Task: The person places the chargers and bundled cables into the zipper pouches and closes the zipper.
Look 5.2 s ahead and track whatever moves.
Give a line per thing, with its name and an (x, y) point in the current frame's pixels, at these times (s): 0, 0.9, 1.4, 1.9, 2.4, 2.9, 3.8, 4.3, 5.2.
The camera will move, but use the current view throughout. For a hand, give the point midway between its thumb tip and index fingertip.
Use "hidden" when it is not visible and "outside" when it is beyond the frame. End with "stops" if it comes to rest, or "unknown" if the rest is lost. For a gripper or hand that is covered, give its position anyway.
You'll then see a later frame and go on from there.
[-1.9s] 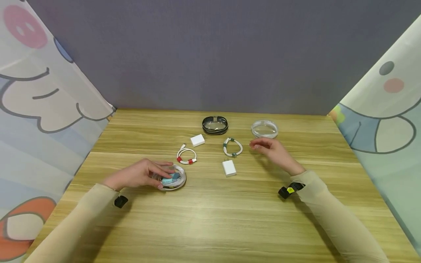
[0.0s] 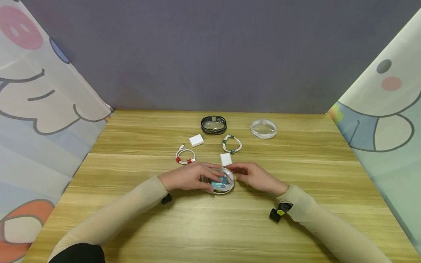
light blue charger: (219, 183) (220, 182) (222, 179) (223, 177) (223, 178) (223, 178) (224, 175) (228, 179) (231, 177)
left hand: (217, 190) (214, 189) (214, 189) (216, 188) (216, 188) (217, 188) (218, 184) (223, 184) (226, 184)
right hand: (231, 174) (229, 174) (232, 172) (234, 172) (237, 174) (241, 183) (240, 182) (241, 173) (237, 193)

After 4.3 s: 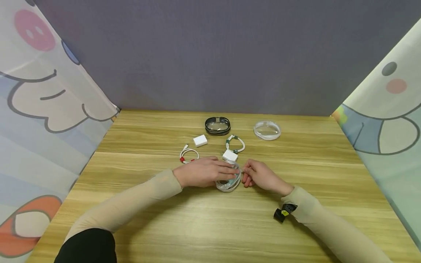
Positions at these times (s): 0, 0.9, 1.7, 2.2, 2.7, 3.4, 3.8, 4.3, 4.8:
right hand: (244, 174) (240, 193) (246, 175) (247, 177) (251, 183) (254, 187) (251, 192) (252, 183) (248, 178)

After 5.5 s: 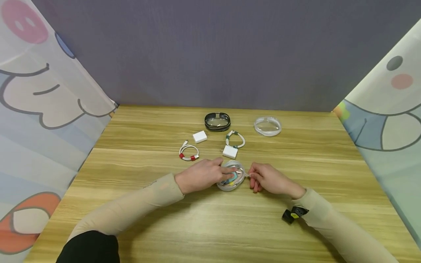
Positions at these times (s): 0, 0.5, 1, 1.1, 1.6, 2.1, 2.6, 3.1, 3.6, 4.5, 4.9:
clear zipper pouch with white trim: (231, 176) (231, 176) (223, 176) (220, 176) (196, 175) (167, 168) (150, 154) (147, 151) (145, 150) (141, 149) (141, 149)
coiled pink cable with yellow tie: (232, 178) (232, 179) (225, 179) (221, 178) (198, 177) (169, 171) (151, 156) hidden hidden hidden hidden
light blue charger: (229, 177) (229, 177) (223, 176) (219, 176) (195, 176) (166, 168) (148, 154) (146, 152) (144, 151) (140, 149) (140, 149)
left hand: (228, 180) (227, 179) (221, 190) (218, 189) (191, 185) (162, 177) (143, 163) (145, 158) (166, 147) (191, 134) (194, 137)
right hand: (251, 180) (250, 183) (250, 180) (251, 177) (255, 172) (255, 172) (257, 171) (258, 167) (251, 153) (230, 124) (226, 122)

